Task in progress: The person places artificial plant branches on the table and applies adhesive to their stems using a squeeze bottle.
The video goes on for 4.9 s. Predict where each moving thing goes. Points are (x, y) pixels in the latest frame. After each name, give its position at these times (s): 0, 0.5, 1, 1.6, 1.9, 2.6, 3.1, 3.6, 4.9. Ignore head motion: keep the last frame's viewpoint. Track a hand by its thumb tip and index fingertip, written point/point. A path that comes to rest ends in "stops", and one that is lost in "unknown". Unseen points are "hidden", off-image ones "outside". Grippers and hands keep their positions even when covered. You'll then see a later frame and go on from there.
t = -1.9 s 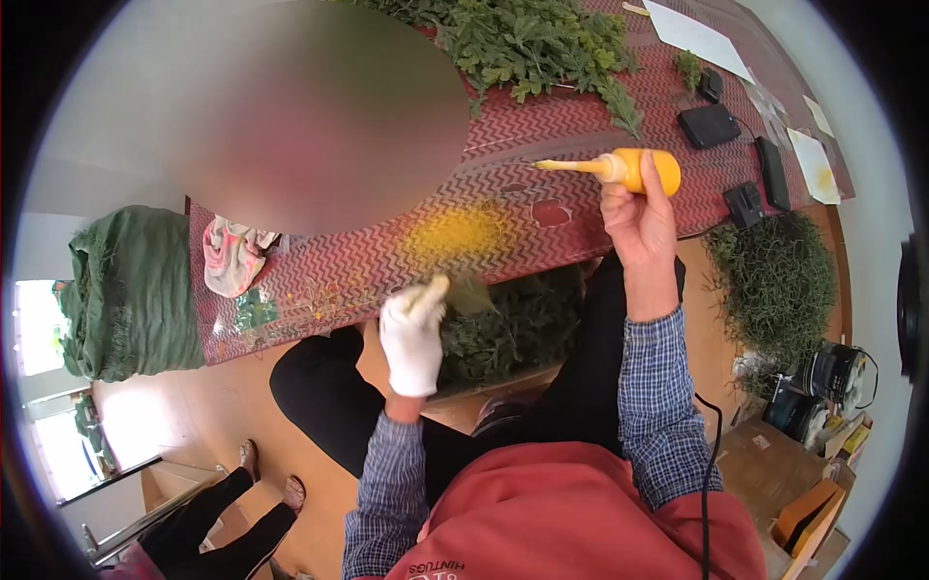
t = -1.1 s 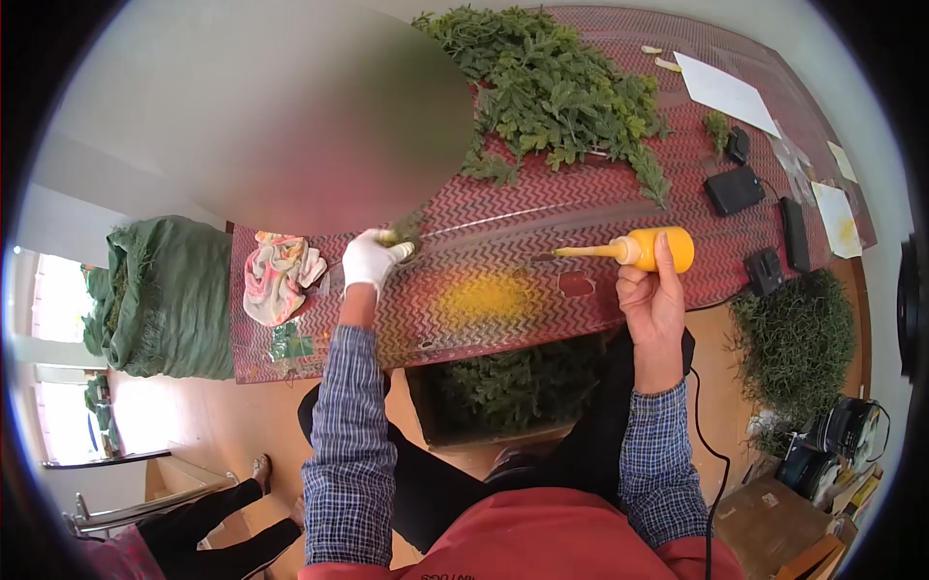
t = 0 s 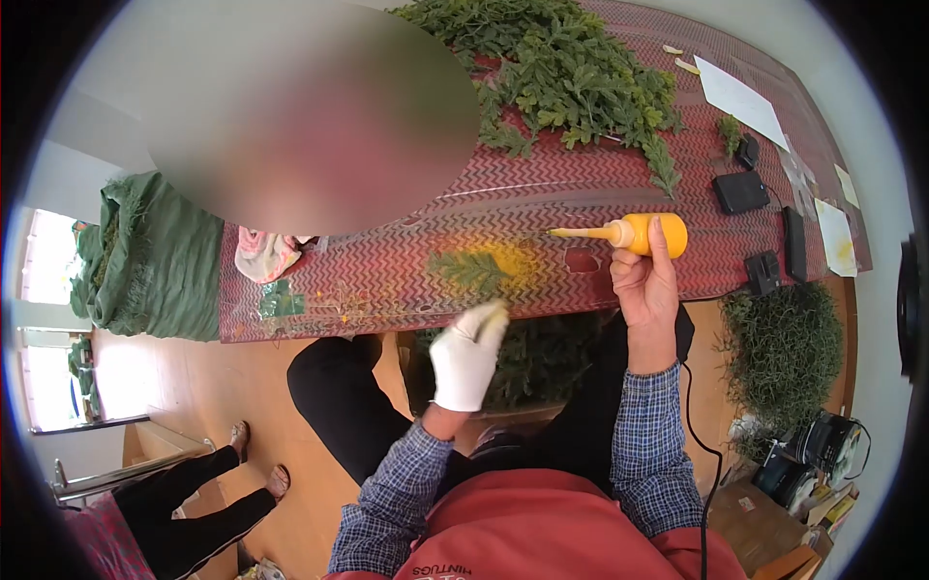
yellow squeeze bottle with long nozzle: (647, 235) (619, 243) (555, 258) (575, 263) (592, 271) (564, 258) (596, 269) (598, 273) (615, 282)
left hand: (504, 321)/(493, 297) (502, 324)/(492, 273) (502, 321)/(490, 273) (501, 328)/(495, 278) stops
right hand: (659, 223)/(639, 224) (610, 237)/(597, 237) (532, 256)/(530, 255) (555, 260)/(551, 260) (579, 264)/(573, 264) (546, 256)/(542, 256) (581, 263)/(576, 263) (576, 269)/(571, 266) (593, 276)/(591, 270)

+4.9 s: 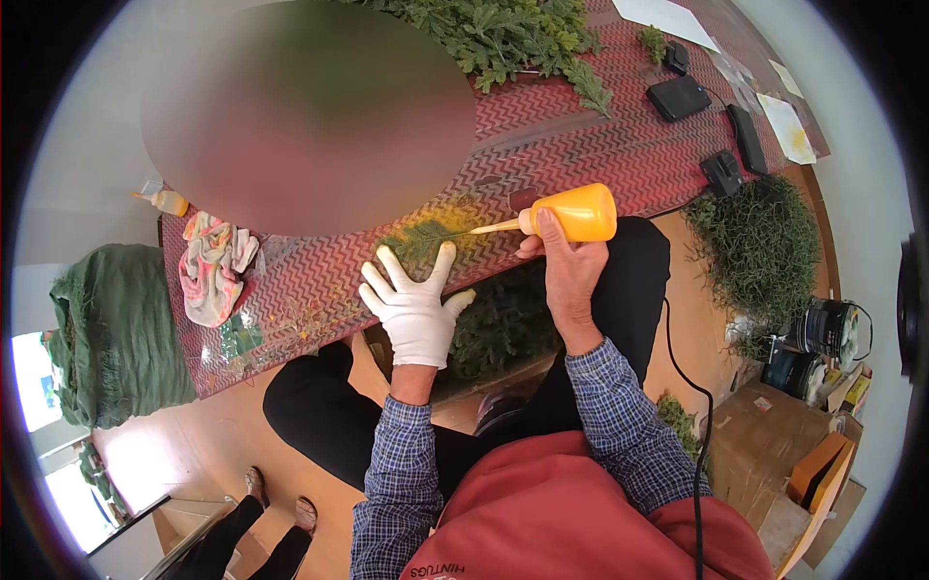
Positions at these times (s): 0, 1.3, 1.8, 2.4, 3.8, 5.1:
yellow squeeze bottle with long nozzle: (569, 215) (564, 212) (563, 209) (508, 206) (633, 134) (602, 149)
green artificial leaf sprig: (424, 239) (424, 239) (424, 239) (424, 239) (479, 341) hidden
right hand: (543, 214)/(539, 209) (546, 207)/(541, 206) (547, 205)/(540, 204) (482, 210)/(479, 208) (637, 124)/(615, 123) (611, 131)/(591, 136)

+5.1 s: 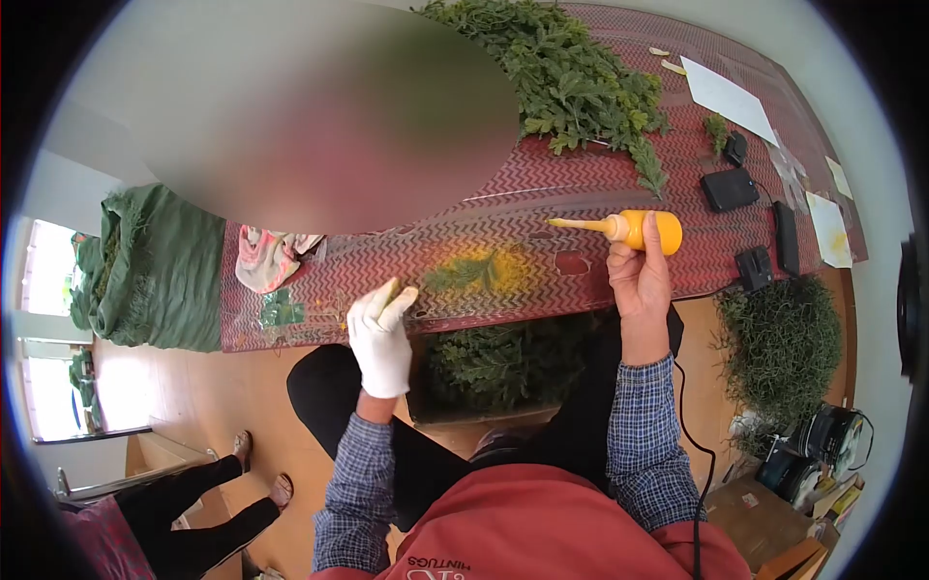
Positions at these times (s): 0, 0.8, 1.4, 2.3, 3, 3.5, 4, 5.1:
yellow squeeze bottle with long nozzle: (643, 231) (620, 232) (529, 249) (549, 271) (557, 261) (548, 260) (570, 255) (578, 241)
left hand: (405, 311)/(414, 294) (441, 299)/(460, 276) (487, 328)/(460, 279) (486, 331)/(462, 282) unknown
right hand: (654, 216)/(636, 217) (631, 219)/(610, 223) (526, 249)/(511, 243) (533, 270)/(530, 268) (536, 262)/(535, 258) (533, 257)/(527, 257) (552, 253)/(550, 250) (560, 238)/(559, 235)

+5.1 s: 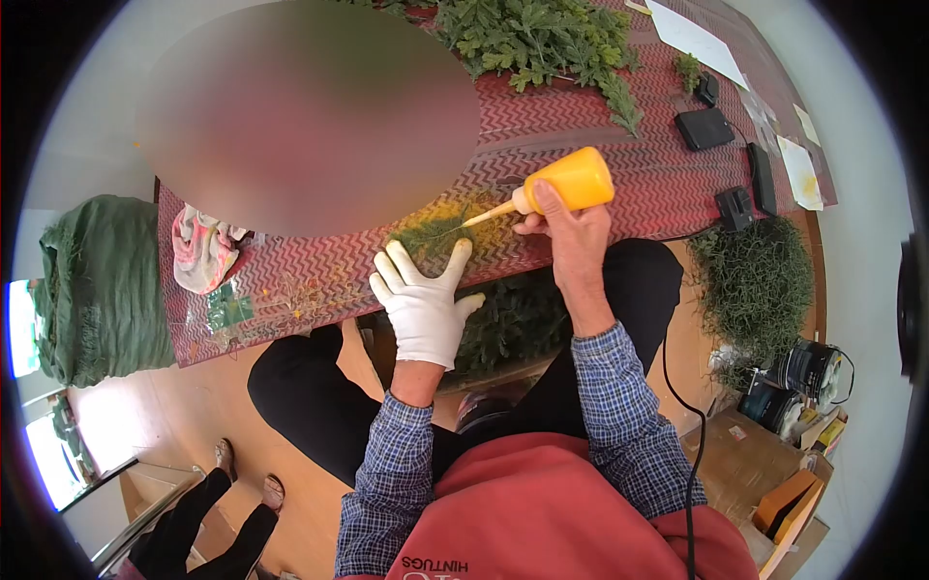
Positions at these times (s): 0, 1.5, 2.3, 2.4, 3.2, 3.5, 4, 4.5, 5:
yellow squeeze bottle with long nozzle: (563, 184) (642, 176) (640, 174) (638, 175) (633, 178) (626, 179) (573, 200) (477, 222) (503, 216)
green artificial leaf sprig: (431, 236) (497, 314) hidden hidden hidden hidden hidden hidden hidden
green artificial leaf sprig: hidden hidden (388, 168) (401, 187) (409, 232) (387, 246) (401, 244) stops
green artificial leaf sprig: hidden hidden (403, 147) (419, 167) (492, 169) stops
left hand: (473, 294)/(462, 239) (457, 329)/(471, 308) (362, 211)/(359, 190) (363, 234)/(361, 213) (373, 247)/(377, 217) (339, 280)/(339, 229) (442, 297)/(411, 242) stops
right hand: (543, 182)/(539, 179) (654, 167)/(628, 164) (651, 166)/(626, 163) (649, 167)/(623, 165) (647, 168)/(617, 165) (642, 167)/(612, 166) (562, 200)/(546, 197) (451, 224)/(449, 221) (476, 219)/(477, 213)

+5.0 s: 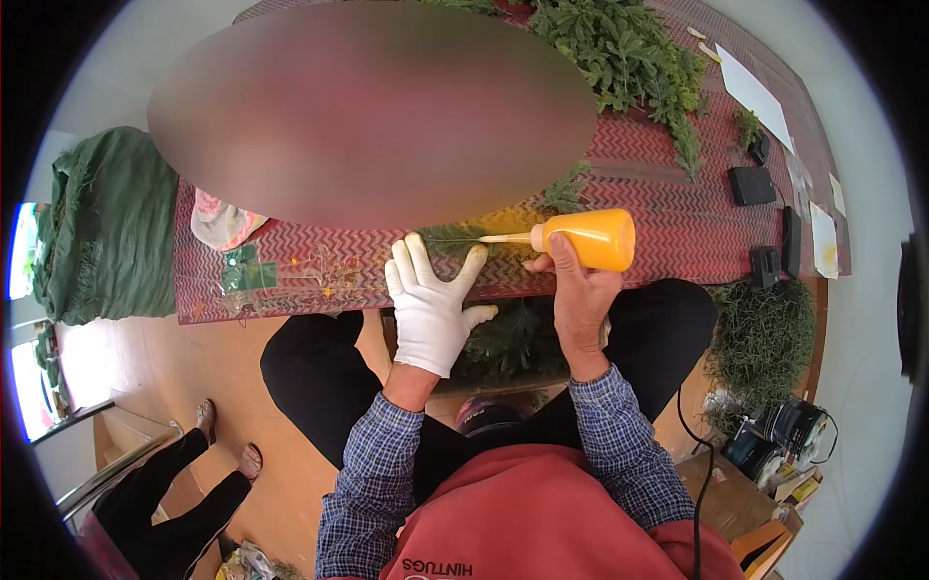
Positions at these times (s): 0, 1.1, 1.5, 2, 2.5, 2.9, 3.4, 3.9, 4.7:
yellow squeeze bottle with long nozzle: (584, 239) (594, 244) (603, 237) (625, 233) (637, 242) (634, 242) (680, 243) (732, 236) (740, 238)
green artificial leaf sprig: (451, 239) (451, 239) (451, 239) (451, 239) (451, 239) (451, 239) (451, 239) (484, 273) hidden
right hand: (556, 236)/(557, 229) (572, 239)/(566, 230) (580, 232)/(576, 226) (611, 227)/(600, 223) (625, 234)/(614, 232) (621, 235)/(610, 233) (672, 234)/(657, 228) (739, 227)/(719, 218) (751, 232)/(730, 220)

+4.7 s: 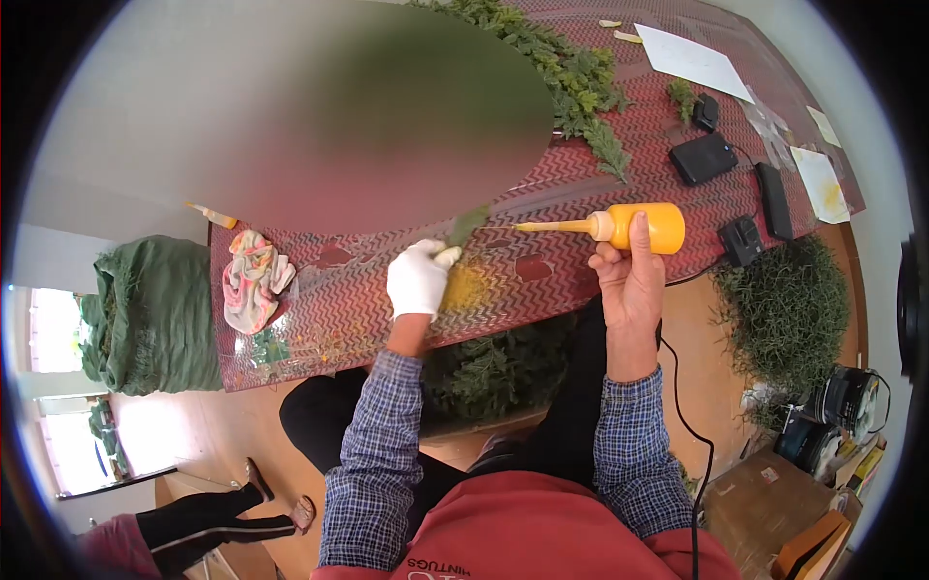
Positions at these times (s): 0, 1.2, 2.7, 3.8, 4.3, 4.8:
yellow squeeze bottle with long nozzle: (639, 228) (548, 249) (552, 260) stops
green artificial leaf sprig: (466, 228) (406, 312) (406, 324) (406, 325) (410, 323) (412, 319)
left hand: (454, 249)/(438, 247) (389, 324)/(393, 297) (385, 323)/(384, 309) (434, 357)/(400, 318) (458, 359)/(431, 315) unknown
right hand: (647, 216)/(621, 214) (572, 227)/(536, 237) (436, 309)/(447, 306) (433, 319)/(405, 315) (446, 304)/(455, 296) (551, 276)/(512, 276)

